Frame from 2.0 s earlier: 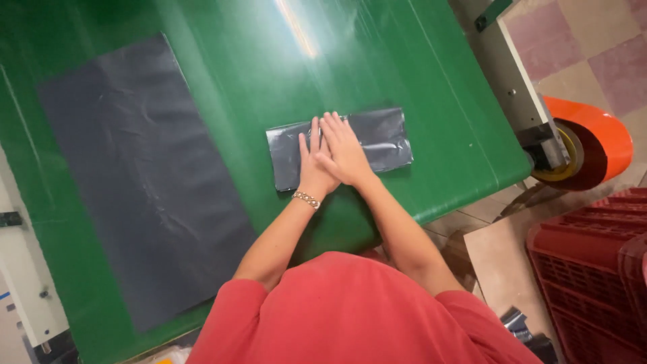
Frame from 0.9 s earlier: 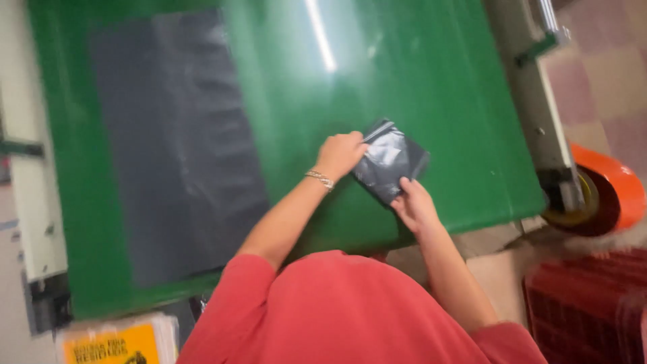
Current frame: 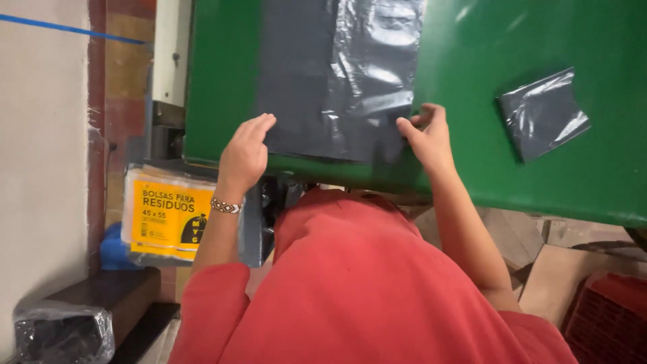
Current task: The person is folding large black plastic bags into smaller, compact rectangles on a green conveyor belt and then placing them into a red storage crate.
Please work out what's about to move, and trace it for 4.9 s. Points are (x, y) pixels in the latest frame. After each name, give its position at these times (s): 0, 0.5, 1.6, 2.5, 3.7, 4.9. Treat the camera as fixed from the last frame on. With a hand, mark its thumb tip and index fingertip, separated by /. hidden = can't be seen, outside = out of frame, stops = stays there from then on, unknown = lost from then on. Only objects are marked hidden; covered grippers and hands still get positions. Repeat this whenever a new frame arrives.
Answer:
black plastic bag: (339, 76) (327, 76) (337, 37) (344, 41) outside (396, 64)
left hand: (256, 141)/(274, 120) (241, 145)/(238, 130) (345, 183)/(345, 134) (276, 137)/(281, 130) outside (365, 103)/(362, 95)
right hand: (399, 120)/(424, 107) (274, 154)/(270, 129) (371, 140)/(411, 120) (395, 127)/(408, 97) outside (349, 112)/(342, 99)

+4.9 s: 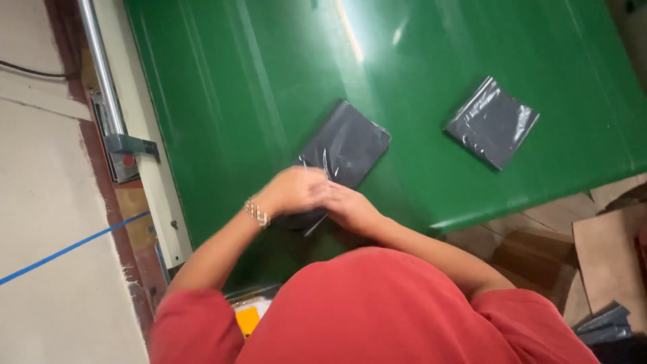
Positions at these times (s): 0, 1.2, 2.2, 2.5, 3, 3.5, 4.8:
black plastic bag: (491, 122) hidden outside hidden hidden hidden hidden
black plastic bag: (337, 162) (518, 124) outside outside outside outside hidden
left hand: (330, 196)/(325, 188) (505, 97)/(492, 95) outside outside outside outside (510, 116)/(509, 114)
right hand: (321, 208)/(311, 201) (523, 134)/(579, 116) outside outside outside outside (586, 145)/(600, 135)

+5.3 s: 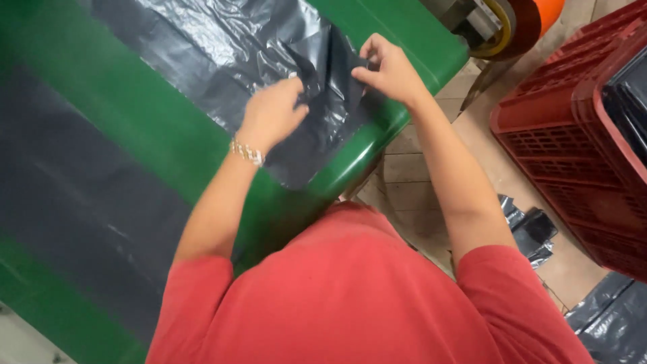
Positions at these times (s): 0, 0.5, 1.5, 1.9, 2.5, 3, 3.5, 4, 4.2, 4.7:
black plastic bag: (253, 66) (254, 72) (254, 82) (222, 96) (224, 73) (216, 72) (231, 104) (224, 67) (218, 70) (236, 99)
left hand: (303, 107)/(295, 99) (324, 90)/(312, 66) (286, 197)/(278, 187) (214, 182)/(212, 171) (132, 76)/(133, 78) (210, 82)/(204, 81) (139, 142)/(178, 117) (163, 109)/(198, 91) (231, 48)/(253, 47) (133, 125)/(176, 104)
right hand: (354, 72)/(365, 61) (393, 58)/(392, 65) (364, 79)/(357, 47) (352, 118)/(336, 79) outside (221, 4)/outside (289, 70)/(277, 75) outside outside (297, 84)/(288, 89)

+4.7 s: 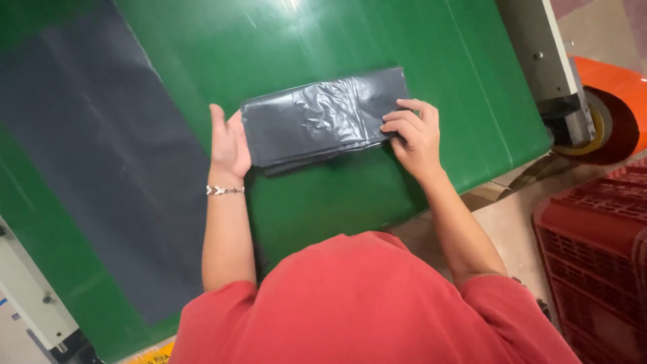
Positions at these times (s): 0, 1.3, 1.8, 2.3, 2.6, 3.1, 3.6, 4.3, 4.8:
black plastic bag: (326, 118) (333, 135) (359, 128) (350, 131) stops
black plastic bag: (106, 162) (106, 162) (106, 162) (106, 162) (175, 212) (175, 196) (158, 187) (191, 162) (197, 156)
left hand: (212, 104)/(260, 96) (321, 195)/(319, 187) (328, 128)/(313, 132) (254, 264)/(222, 240) (254, 287)/(217, 256) (234, 271)/(201, 253) (130, 304)/(128, 295) (49, 182)/(54, 189) (75, 165)/(27, 159)
right hand: (391, 127)/(383, 131) (319, 192)/(311, 175) (379, 143)/(374, 140) (318, 222)/(319, 219) (246, 250)/(240, 230) (206, 257)/(198, 264) (181, 268)/(178, 270) (177, 133)/(182, 126) (178, 106)/(181, 71)

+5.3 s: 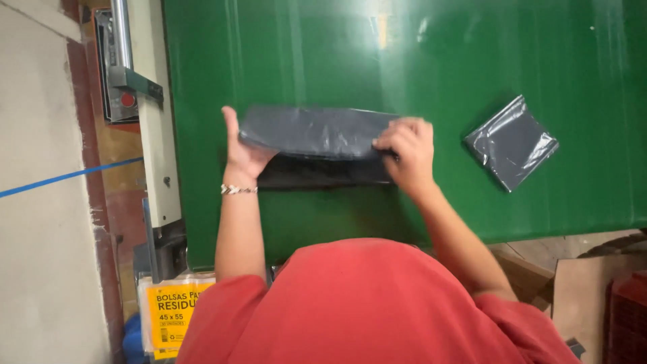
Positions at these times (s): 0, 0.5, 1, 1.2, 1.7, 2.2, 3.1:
black plastic bag: (512, 143) (512, 143) (512, 143) (512, 143) (512, 143) (528, 156) (563, 185)
black plastic bag: (321, 142) (324, 156) (351, 185) (359, 162) (363, 161) (521, 148) (537, 167)
left hand: (225, 109)/(271, 111) (283, 186)/(263, 158) (345, 222)/(339, 212) (321, 134)/(326, 161) (349, 155)/(342, 150) (510, 126)/(499, 120) (564, 165)/(553, 156)
right hand: (381, 146)/(378, 147) (376, 178)/(373, 180) (338, 234)/(330, 224) (377, 198)/(368, 195) (374, 175)/(371, 174) (535, 167)/(585, 153) (581, 189)/(643, 164)

